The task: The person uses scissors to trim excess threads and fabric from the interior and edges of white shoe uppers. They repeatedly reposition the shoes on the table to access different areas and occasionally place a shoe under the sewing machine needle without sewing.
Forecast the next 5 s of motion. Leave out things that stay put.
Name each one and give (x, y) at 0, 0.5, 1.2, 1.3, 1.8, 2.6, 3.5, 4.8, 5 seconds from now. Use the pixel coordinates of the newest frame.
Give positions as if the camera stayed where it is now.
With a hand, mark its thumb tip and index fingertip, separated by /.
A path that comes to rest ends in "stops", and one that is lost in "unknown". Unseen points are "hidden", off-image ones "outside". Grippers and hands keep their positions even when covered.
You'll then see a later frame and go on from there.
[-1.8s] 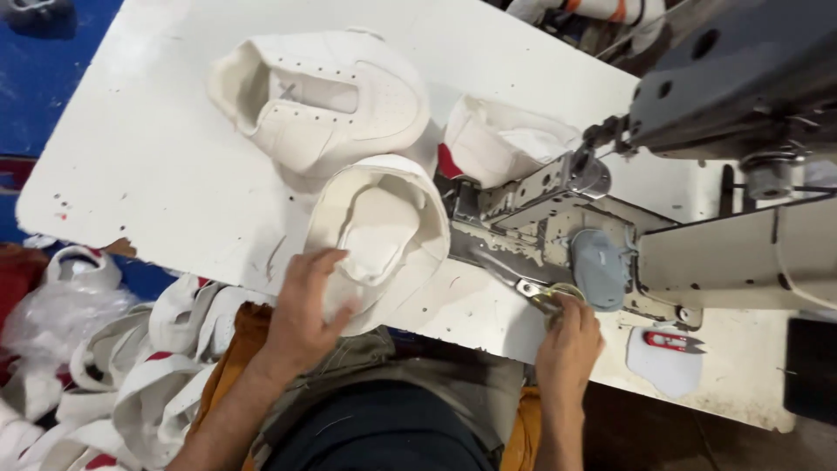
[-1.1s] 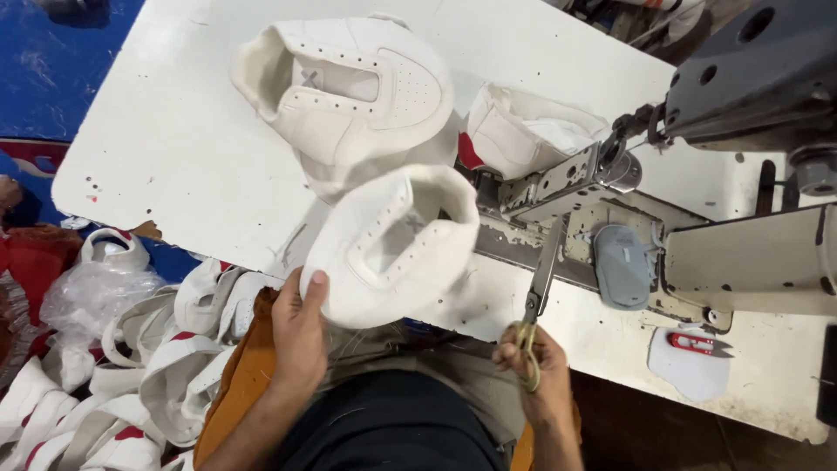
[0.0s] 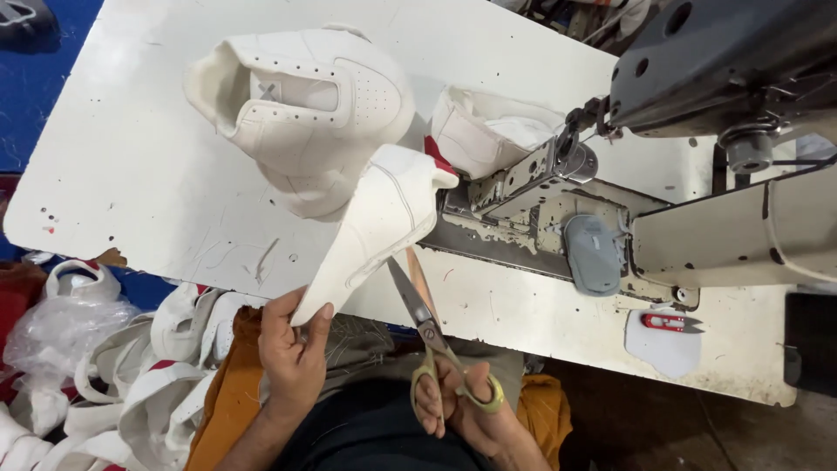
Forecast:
large brass-handled scissors: (430, 332) (439, 328) (453, 330) (439, 335) (434, 316) (439, 315) (479, 288) (430, 306) (422, 299)
white shoe upper with red heel: (375, 229) (372, 224) (370, 228) (374, 232) (381, 239) (377, 237) (373, 240) (309, 263) (36, 343)
left hand: (327, 312)/(312, 294) (323, 302)/(309, 287) (391, 329)/(376, 293) (387, 307)/(356, 263) (339, 310)/(357, 301) (369, 307)/(353, 296) (354, 335)/(329, 281) (261, 324)/(275, 277) (225, 300)/(203, 279)
right hand: (493, 365)/(435, 395) (502, 363)/(456, 394) (469, 382)/(450, 386) (449, 374)/(441, 387) (450, 340)/(436, 366) (478, 343)/(440, 364) (460, 338)/(459, 327) (406, 347)/(433, 341) (406, 346)/(426, 346)

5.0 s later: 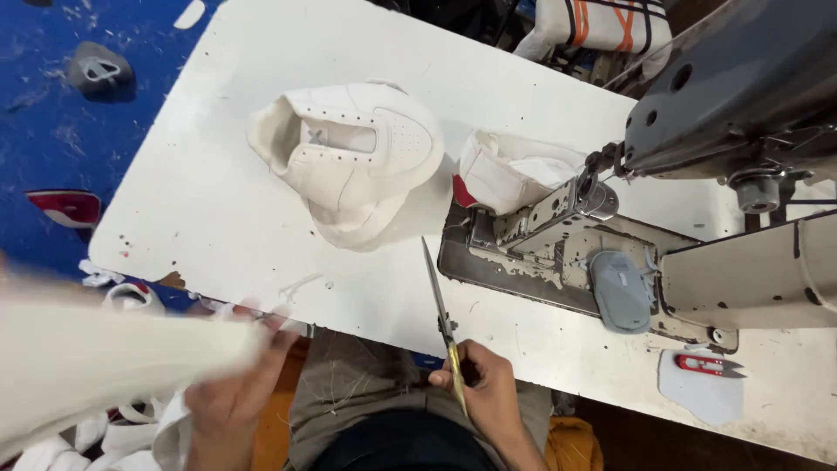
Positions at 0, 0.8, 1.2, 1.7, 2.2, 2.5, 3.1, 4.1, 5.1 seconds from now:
large brass-handled scissors: (446, 327) (453, 346) (437, 355) (431, 317) (434, 339) (415, 306) (426, 265) (485, 332) (426, 343)
white shoe upper with red heel: (347, 139) (276, 210) (389, 178) (395, 195) (348, 159) (353, 162) (359, 208) (347, 210) (369, 228)
left hand: (266, 325)/(248, 305) (236, 244)/(210, 236) (384, 248)/(380, 228) (387, 264)/(384, 244) (306, 188)/(291, 167) (304, 190)/(293, 168) (305, 245)/(297, 235) (295, 213)/(340, 203) (357, 259)/(348, 257)
right hand: (431, 373)/(450, 374) (449, 385)/(448, 393) (456, 403)/(439, 415) (480, 346)/(438, 377) (495, 361)/(440, 399) (479, 319)/(420, 365) (456, 281)/(418, 305) (468, 362)/(466, 385) (467, 373)/(436, 394)

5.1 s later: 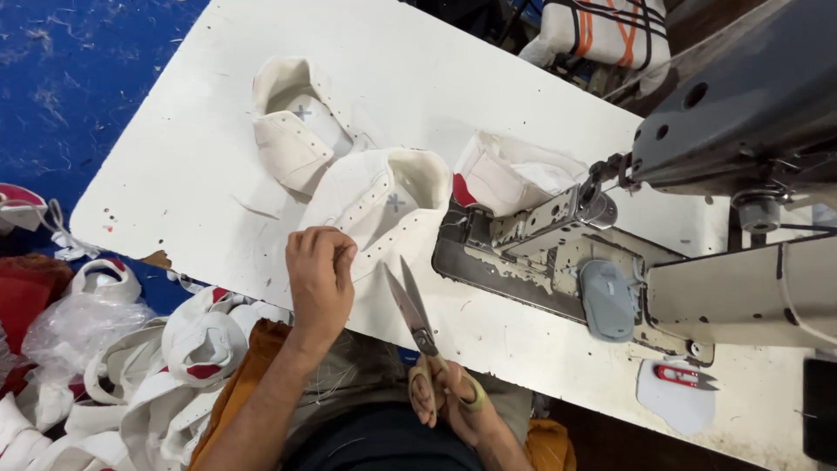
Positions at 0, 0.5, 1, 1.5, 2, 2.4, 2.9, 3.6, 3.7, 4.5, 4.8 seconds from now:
large brass-handled scissors: (424, 340) (414, 335) (402, 334) (418, 336) (473, 327) (455, 356) (418, 349) (410, 351) (410, 345) (406, 340) (385, 330)
white shoe upper with red heel: (377, 220) (380, 225) (379, 223) (371, 239) (375, 219) (384, 243) (383, 231) (373, 237) (376, 237) (378, 237) (371, 246)
left hand: (362, 250)/(354, 248) (304, 249)/(300, 247) (341, 253)/(330, 251) (289, 261)/(265, 246) (333, 303)/(327, 290) (363, 313)/(361, 300) (367, 260)/(365, 254) (350, 257)/(345, 254) (351, 258)/(347, 255) (327, 258)/(337, 247) (331, 263)/(332, 258)
right hand: (464, 374)/(429, 392) (446, 362)/(422, 387) (448, 357)/(413, 386) (452, 363)/(416, 382) (476, 369)/(453, 382) (482, 390)/(437, 385) (467, 365)/(434, 403) (442, 372)/(420, 404) (472, 357)/(419, 403) (439, 369)/(417, 394) (425, 342)/(403, 380)

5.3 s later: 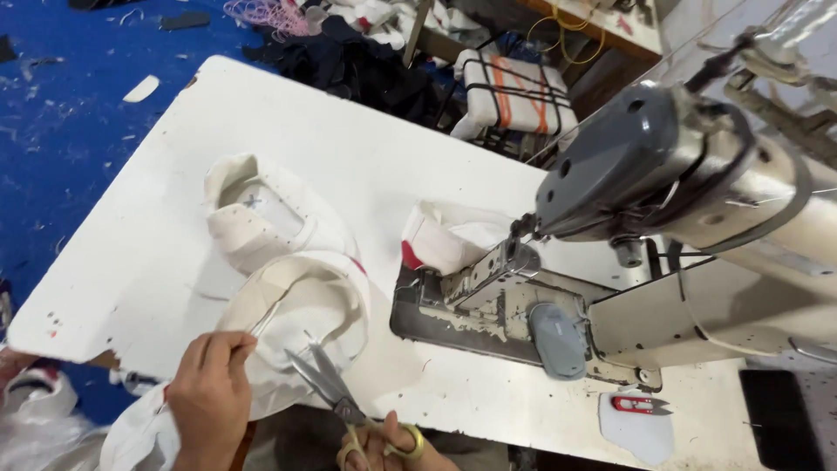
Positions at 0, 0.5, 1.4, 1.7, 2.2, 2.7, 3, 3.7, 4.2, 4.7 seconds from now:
large brass-handled scissors: (347, 409) (321, 393) (421, 406) (391, 402) (370, 408) (374, 362) (407, 368) (435, 402) (404, 380) (418, 384)
white shoe upper with red heel: (293, 327) (294, 323) (292, 283) (306, 286) (298, 289) (305, 299) (341, 315) (310, 304) (291, 329) (289, 333)
left hand: (250, 338)/(246, 337) (251, 334)/(242, 336) (247, 336)/(252, 334) (252, 321)/(221, 299) (246, 317)/(226, 311) (278, 377)/(279, 351) (341, 391)/(340, 351) (317, 281)/(320, 256) (233, 334)/(267, 299) (228, 339)/(261, 298)
right hand: (401, 407)/(367, 455) (363, 393)/(350, 440) (457, 435)/(411, 459) (418, 428)/(393, 448) (398, 437)/(378, 462) (380, 406)/(367, 416) (396, 403)/(396, 424) (408, 433)/(417, 435) (387, 415)/(430, 384) (396, 408)/(436, 396)

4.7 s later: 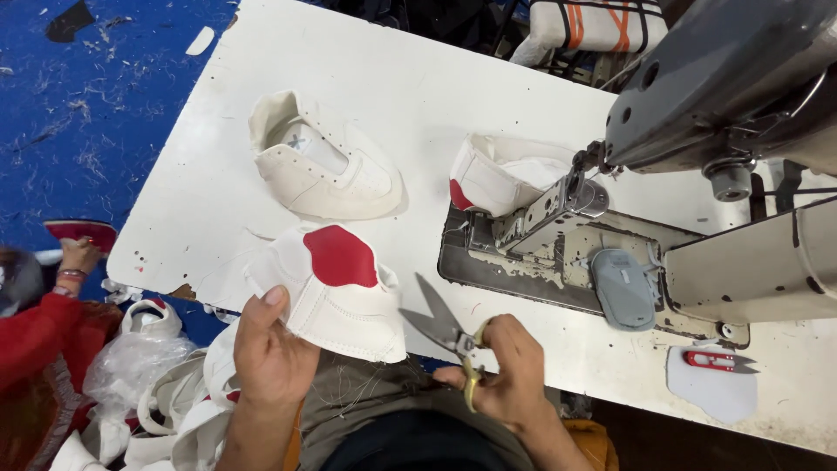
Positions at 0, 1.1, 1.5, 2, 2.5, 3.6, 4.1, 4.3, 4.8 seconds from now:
large brass-handled scissors: (462, 344) (441, 338) (433, 347) (430, 349) (443, 340) (470, 346) (454, 337) (449, 340) (462, 337)
white shoe upper with red heel: (330, 290) (360, 274) (360, 276) (366, 280) (377, 286) (365, 284) (100, 288) outside hidden
white shoe upper with red heel: (323, 160) (323, 160) (323, 160) (323, 160) (323, 160) (323, 160) (323, 160) (323, 160) (336, 180)
left hand: (271, 295)/(302, 256) (372, 324)/(371, 315) (321, 303)/(322, 289) (225, 282)/(224, 267) (369, 297)/(343, 262) (373, 367)/(347, 307) (189, 370)/(204, 317) (302, 317)/(289, 263) (306, 233)/(289, 213)
right hand: (440, 366)/(481, 357) (424, 376)/(436, 383) (422, 385)/(434, 391) (421, 386)/(432, 391) (430, 376)/(436, 387) (443, 378)/(456, 383) (437, 369)/(440, 378) (434, 372)/(438, 382) (456, 369)/(454, 384)

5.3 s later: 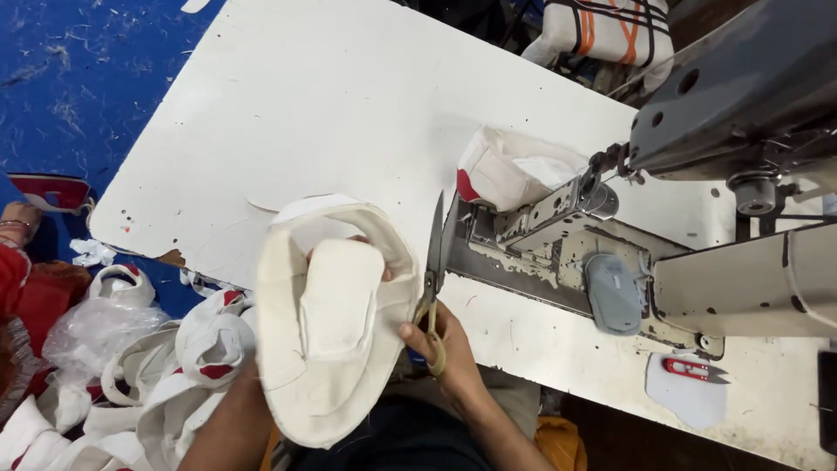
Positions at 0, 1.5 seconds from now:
large brass-handled scissors: (430, 285) (381, 304)
white shoe upper with red heel: (337, 317) (351, 214)
left hand: (286, 244)/(310, 225) (332, 233)/(328, 233)
right hand: (407, 321)/(402, 316) (397, 324)/(394, 357)

